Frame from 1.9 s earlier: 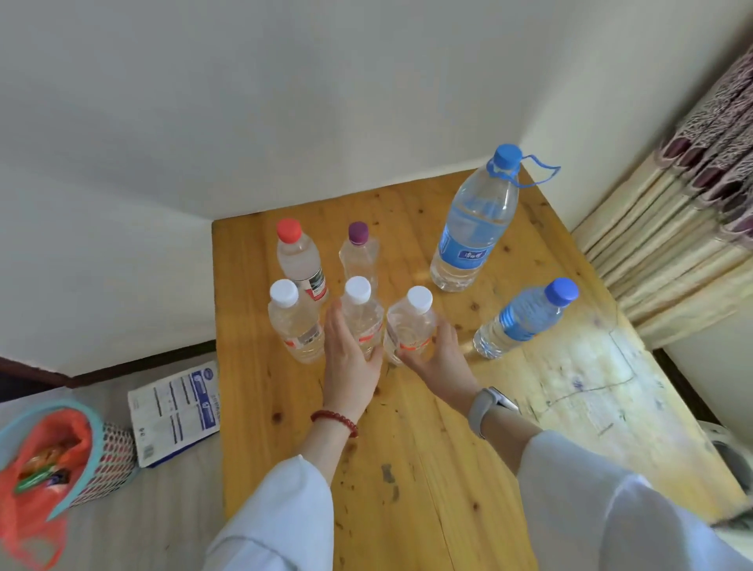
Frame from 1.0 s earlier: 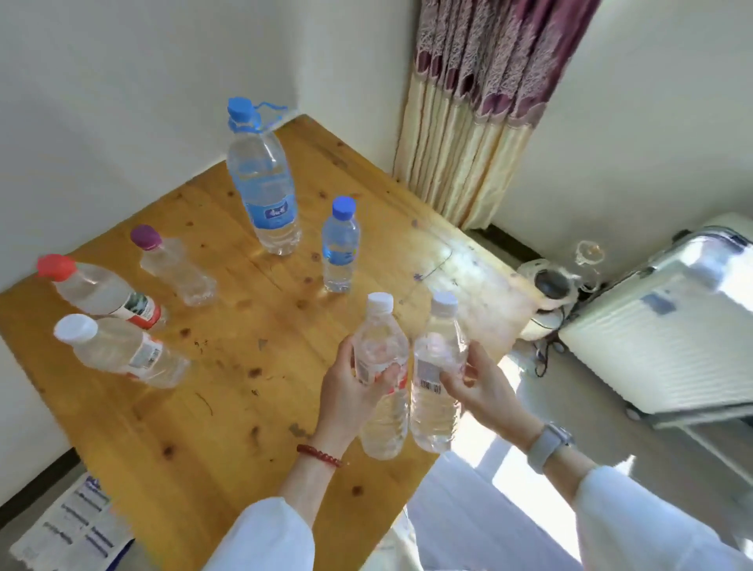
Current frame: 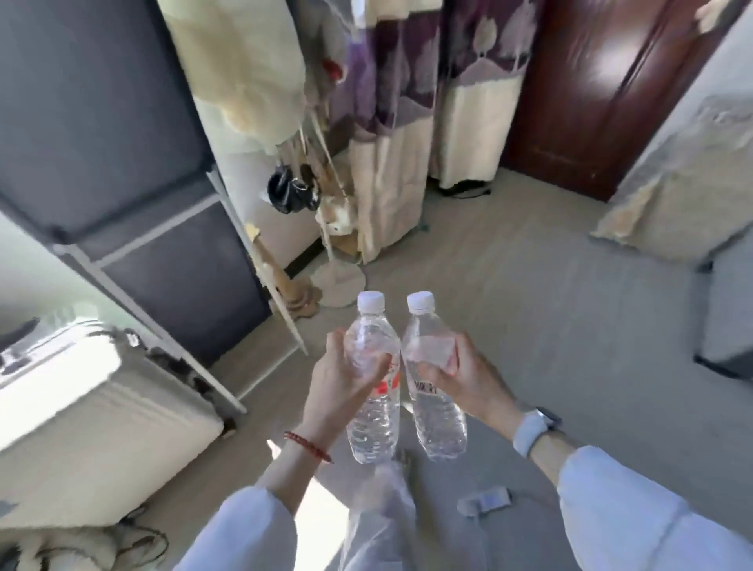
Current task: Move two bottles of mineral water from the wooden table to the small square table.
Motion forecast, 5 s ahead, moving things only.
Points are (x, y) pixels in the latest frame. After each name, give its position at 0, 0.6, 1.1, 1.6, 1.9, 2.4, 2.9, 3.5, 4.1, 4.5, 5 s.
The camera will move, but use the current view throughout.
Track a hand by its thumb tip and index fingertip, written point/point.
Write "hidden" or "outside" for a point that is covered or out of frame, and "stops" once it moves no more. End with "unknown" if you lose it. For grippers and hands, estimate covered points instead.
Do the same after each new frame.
white-capped water bottle: (373, 379) (534, 206) (645, 130) (708, 84) (739, 94) (745, 129) (747, 136) (744, 125) stops
white-capped water bottle: (433, 377) (606, 179) (723, 98) outside outside outside outside outside outside outside outside
left hand: (390, 355)/(359, 340) (563, 181)/(545, 171) (675, 105)/(661, 98) (738, 61)/(726, 54) outside/(748, 70) outside/(751, 111) outside (749, 115)/outside (750, 112)/outside outside (695, 57)/(684, 56)
right hand: (417, 364)/(436, 335) (591, 196)/(610, 196) (701, 118)/(722, 121) outside outside outside outside outside outside outside (716, 57)/(709, 64)

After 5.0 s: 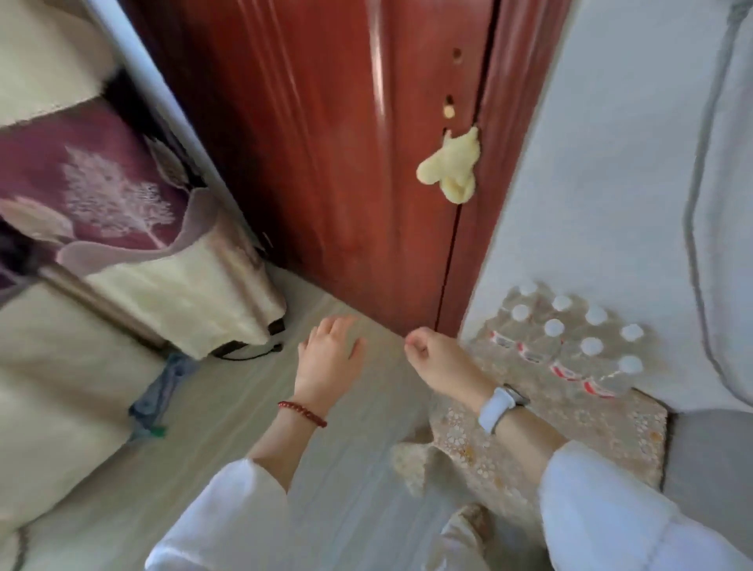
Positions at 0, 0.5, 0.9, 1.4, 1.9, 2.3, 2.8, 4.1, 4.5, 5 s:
left hand: (360, 337)/(351, 320) outside unknown
right hand: (407, 344)/(406, 343) outside unknown

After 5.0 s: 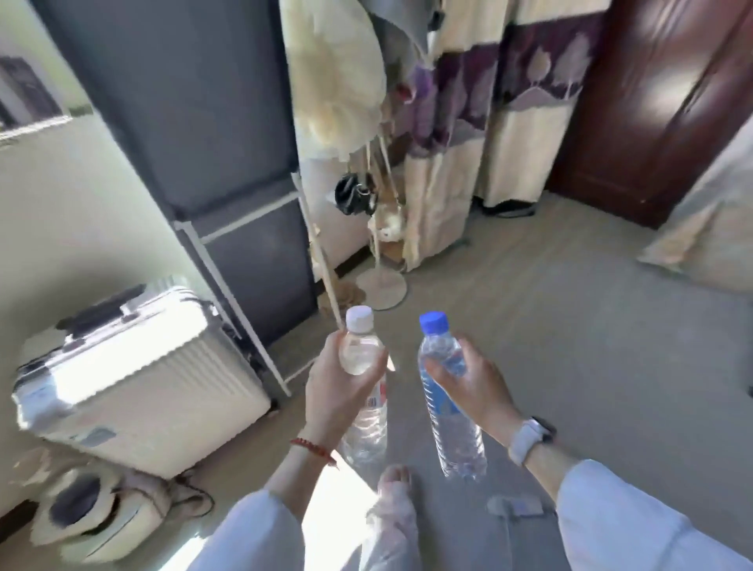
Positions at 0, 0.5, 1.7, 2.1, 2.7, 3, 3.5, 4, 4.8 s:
white-capped water bottle: (364, 386) (532, 231) outside outside outside outside outside outside hidden
small blue-capped water bottle: (449, 396) (610, 251) outside outside outside outside outside outside outside
left hand: (387, 352)/(361, 335) (566, 200)/(550, 194) outside outside outside outside outside outside (696, 85)/(686, 85)
right hand: (423, 361)/(438, 347) (607, 221)/(618, 222) outside outside outside outside outside outside (720, 85)/(711, 91)

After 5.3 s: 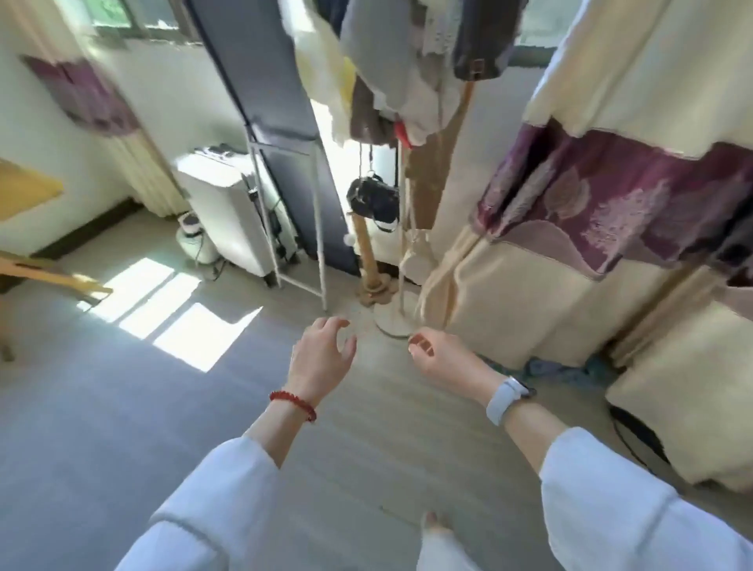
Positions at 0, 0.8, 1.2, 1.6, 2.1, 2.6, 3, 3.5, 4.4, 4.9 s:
red-capped water bottle: hidden outside outside outside outside outside outside outside (119, 223) (234, 301)
purple-capped clear bottle: hidden outside outside outside outside outside outside outside (105, 258) (195, 345)
left hand: (348, 334)/(341, 321) outside outside outside outside outside outside outside (106, 217)/(127, 218) (218, 301)/(246, 299)
right hand: (407, 345)/(406, 345) outside outside outside outside outside outside outside (108, 247)/(113, 261) (197, 331)/(198, 354)

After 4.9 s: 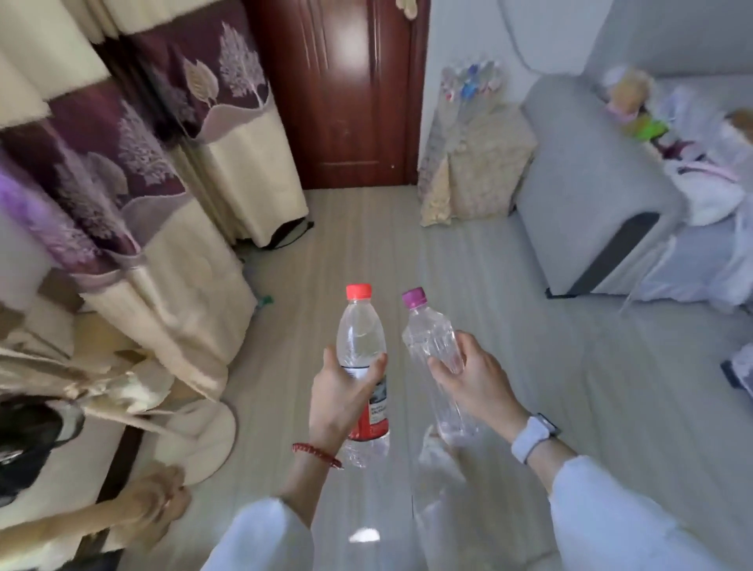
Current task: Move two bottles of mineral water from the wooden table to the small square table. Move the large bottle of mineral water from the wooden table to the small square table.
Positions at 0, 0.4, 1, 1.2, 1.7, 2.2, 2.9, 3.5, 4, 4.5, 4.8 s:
red-capped water bottle: (362, 374) (438, 197) (467, 96) (480, 78) (486, 88) (485, 106) (487, 91) (482, 91) (482, 93) (482, 93) hidden
purple-capped clear bottle: (438, 364) (494, 208) (507, 99) (516, 84) (509, 94) (500, 112) (498, 98) (494, 95) (495, 95) (495, 95) hidden
left hand: (382, 360)/(354, 359) (454, 174)/(435, 177) (477, 83)/(466, 82) (490, 66)/(479, 66) (498, 84)/(487, 74) (495, 101)/(483, 93) (490, 87)/(485, 78) (486, 86)/(481, 78) (479, 58)/(472, 54) (397, 59)/(388, 58) (378, 150)/(364, 157)
right hand: (427, 359)/(444, 347) (490, 187)/(505, 188) (501, 84)/(514, 86) (510, 68)/(522, 68) (506, 85)/(514, 82) (497, 101)/(503, 100) (498, 82)/(501, 83) (494, 78)/(497, 79) (495, 48)/(494, 53) (416, 43)/(409, 48) (376, 120)/(371, 130)

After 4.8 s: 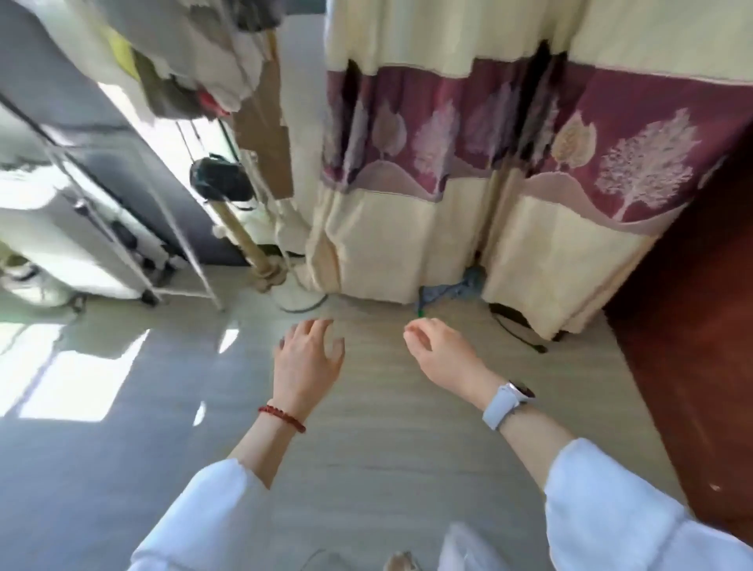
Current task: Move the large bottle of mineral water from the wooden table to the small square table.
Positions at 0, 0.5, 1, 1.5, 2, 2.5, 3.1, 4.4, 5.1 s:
left hand: (338, 338)/(328, 320) outside outside outside outside outside outside outside outside
right hand: (407, 333)/(406, 332) (49, 310)/(58, 310) outside outside outside outside outside outside outside

